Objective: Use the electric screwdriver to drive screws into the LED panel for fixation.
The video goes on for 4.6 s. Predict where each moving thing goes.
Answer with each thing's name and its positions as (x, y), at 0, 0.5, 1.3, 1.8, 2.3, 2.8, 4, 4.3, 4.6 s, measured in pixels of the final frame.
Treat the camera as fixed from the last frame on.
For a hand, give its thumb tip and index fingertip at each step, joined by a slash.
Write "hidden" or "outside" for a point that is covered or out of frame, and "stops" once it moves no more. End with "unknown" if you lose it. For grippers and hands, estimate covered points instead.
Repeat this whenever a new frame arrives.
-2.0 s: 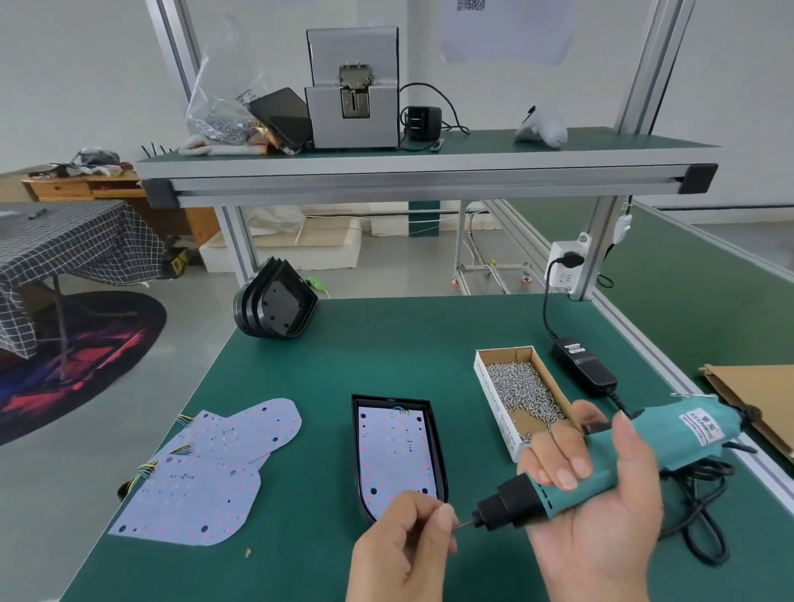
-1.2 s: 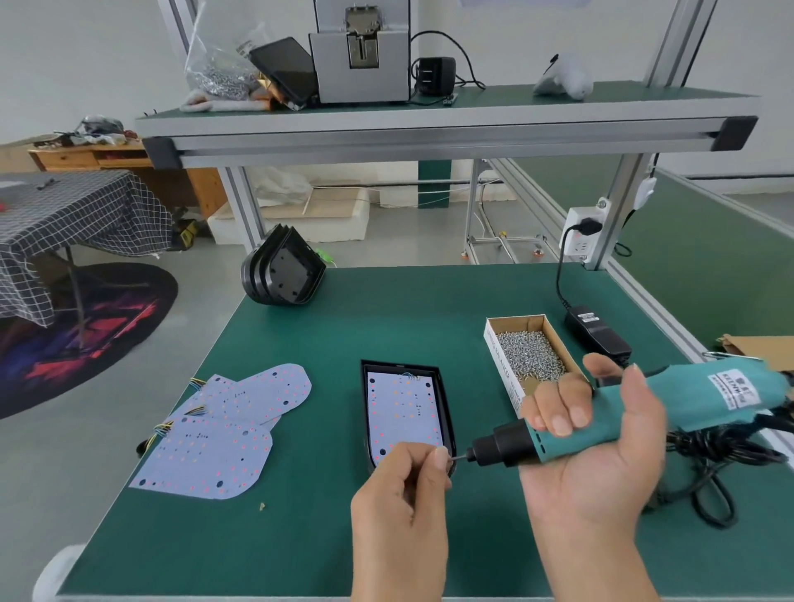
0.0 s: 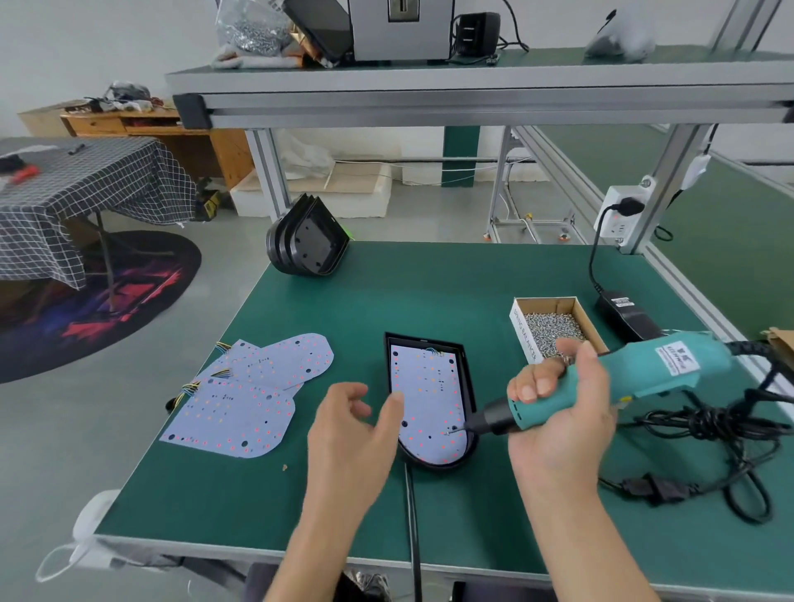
teal electric screwdriver: (602, 382) (548, 367) (528, 364) (527, 364) (524, 360) (531, 364) (528, 359) stops
small silver screw: (450, 432) (430, 434) stops
left hand: (396, 394)/(370, 392) (416, 411)/(394, 410) stops
right hand: (576, 347)/(561, 350) (506, 342)/(502, 352) (478, 347)/(480, 362) (475, 350)/(479, 360) (472, 347)/(474, 355) (477, 350)/(480, 363) (478, 339)/(481, 351) stops

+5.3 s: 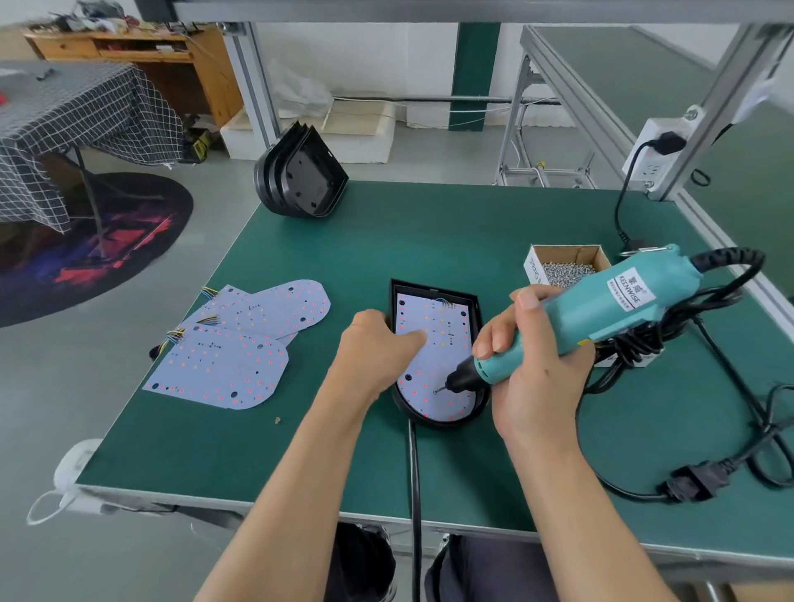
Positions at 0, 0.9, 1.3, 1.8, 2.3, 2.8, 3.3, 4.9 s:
teal electric screwdriver: (578, 317) (579, 318) (644, 317) (571, 310) (560, 315) (577, 315) (719, 342) hidden
black housing with LED panel: (438, 351) (433, 351) (434, 355) (439, 357) (443, 360) (450, 365) (459, 375) (459, 375)
left hand: (418, 333)/(395, 344) (412, 330)/(398, 344) (412, 331)/(411, 335) (411, 329)/(411, 322) (415, 322)/(412, 327) (427, 325)/(415, 348) (438, 334)/(407, 325) unknown
right hand: (518, 290)/(522, 305) (517, 292)/(517, 307) (580, 281)/(567, 294) (508, 316)/(515, 319) (495, 328)/(505, 315) (527, 313)/(525, 312) (681, 304)/(650, 320) unknown

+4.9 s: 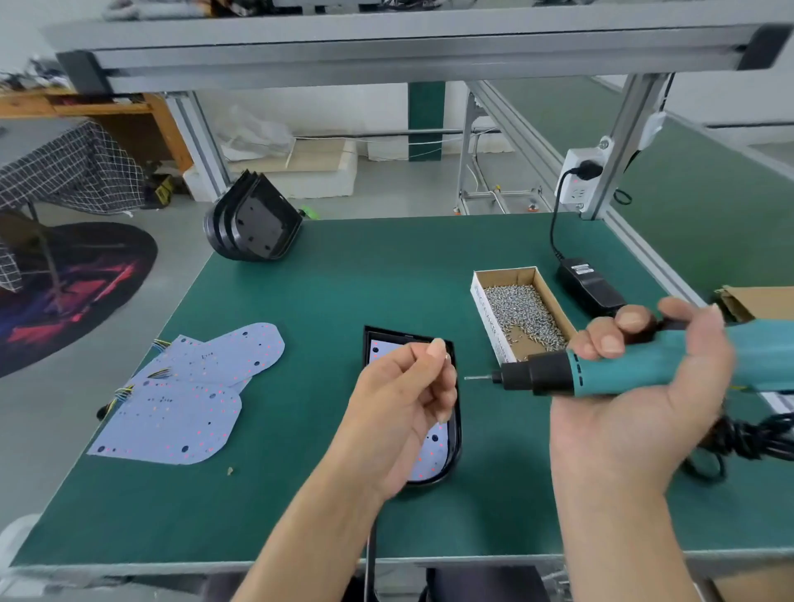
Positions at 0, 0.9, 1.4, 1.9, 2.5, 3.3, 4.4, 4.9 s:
teal electric screwdriver: hidden hidden hidden hidden (560, 306) (549, 300) (531, 294) (526, 290)

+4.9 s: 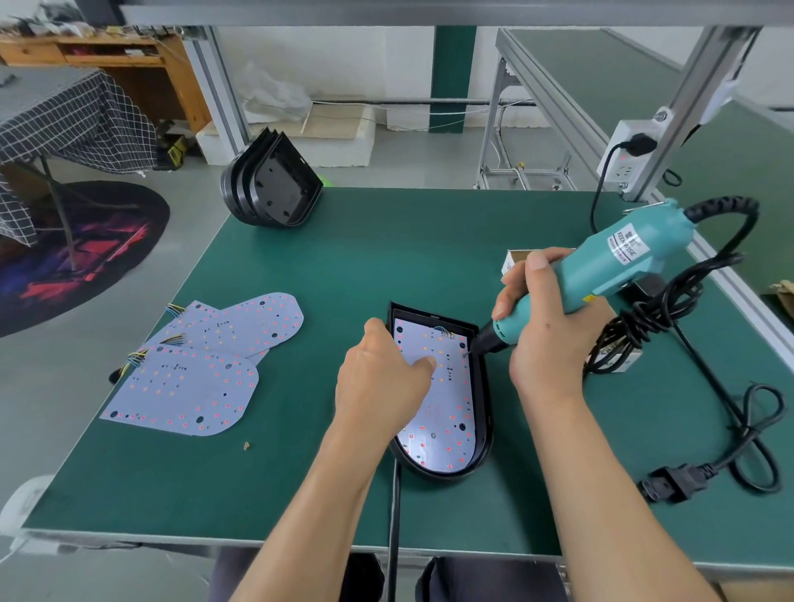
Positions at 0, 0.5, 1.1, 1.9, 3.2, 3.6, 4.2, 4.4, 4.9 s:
teal electric screwdriver: (586, 273) (687, 329) (729, 381) (729, 360) hidden hidden (618, 295) (583, 279) (540, 267)
small silver screw: hidden hidden hidden hidden (432, 369) (437, 369) (416, 348) (411, 341) (395, 345)
left hand: (427, 354)/(390, 356) (423, 321)/(368, 310) (555, 321)/(553, 314) (510, 275)/(504, 274) (423, 343)/(441, 379) (425, 349)/(442, 386) (382, 344)/(365, 321) (387, 362)/(359, 343) (397, 371)/(381, 377)
right hand: (533, 254)/(537, 266) (646, 292)/(638, 302) (686, 341)/(669, 350) (680, 321)/(664, 332) unknown

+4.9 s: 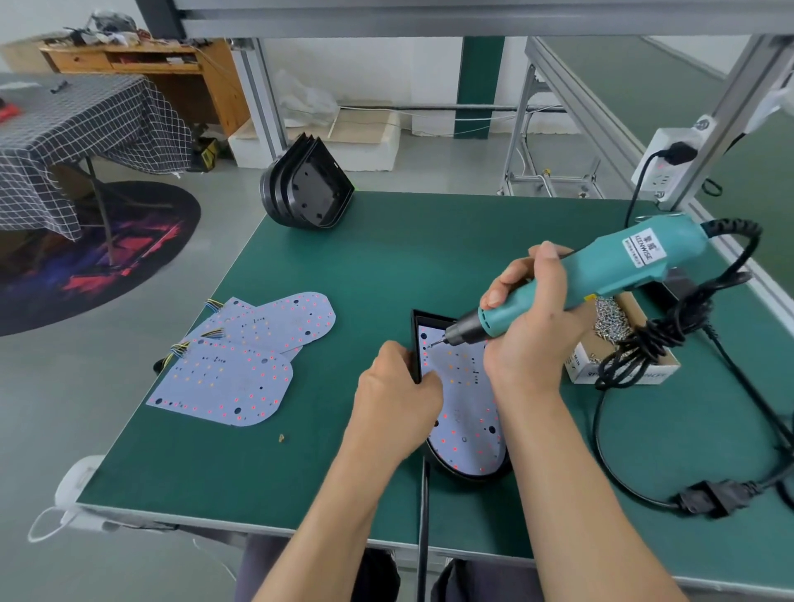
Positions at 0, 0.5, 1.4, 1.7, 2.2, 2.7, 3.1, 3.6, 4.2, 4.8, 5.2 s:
teal electric screwdriver: (581, 274) (572, 272) (566, 262) (565, 264) (563, 262) (630, 244) (696, 375) (621, 364) (621, 366) stops
left hand: (428, 373)/(413, 377) (428, 369)/(413, 373) (427, 367)/(414, 374) (427, 371)/(415, 376) (426, 369)/(415, 375) (416, 375)/(405, 377) (443, 408)/(413, 394) (437, 423)/(417, 401) stops
right hand: (537, 248)/(535, 262) (525, 244)/(526, 257) (509, 238)/(513, 253) (507, 241)/(511, 254) (505, 241)/(507, 256) (563, 215)/(555, 224) (647, 333)/(626, 332) (561, 332)/(557, 340) (564, 336)/(558, 342) (566, 338)/(560, 346) (557, 336)/(558, 356)

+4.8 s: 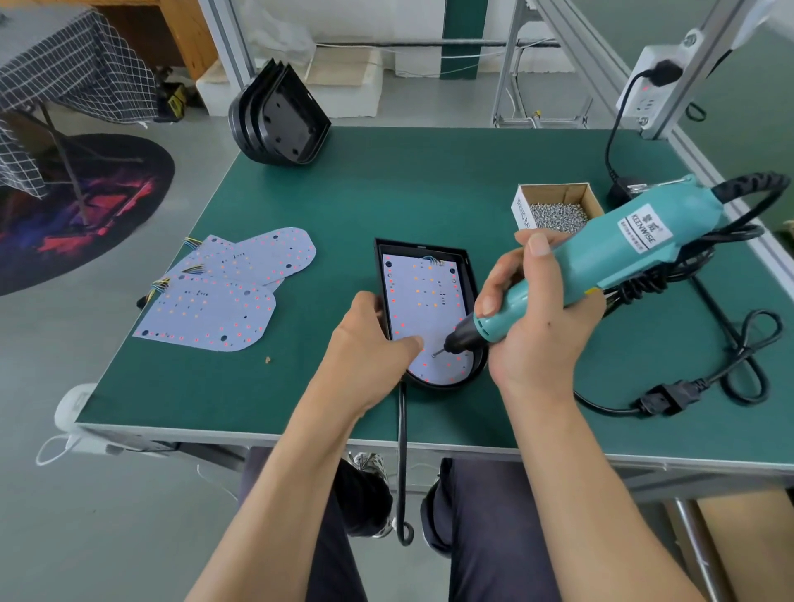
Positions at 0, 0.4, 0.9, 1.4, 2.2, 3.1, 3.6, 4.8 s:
teal electric screwdriver: (583, 264) (579, 264) (571, 251) (574, 256) (571, 249) (577, 254) (576, 247) (681, 263)
left hand: (418, 337)/(397, 315) (416, 338)/(396, 320) (417, 338)/(396, 317) (418, 338)/(397, 316) (417, 338)/(396, 318) (416, 339)/(395, 322) (417, 340)/(397, 321) (433, 336)/(430, 345)
right hand: (531, 239)/(524, 246) (523, 237)/(522, 253) (496, 244)/(499, 249) (499, 243)/(503, 254) (619, 246)/(501, 244) (575, 226)/(509, 237) (514, 226)/(514, 249) (613, 228)/(597, 243)

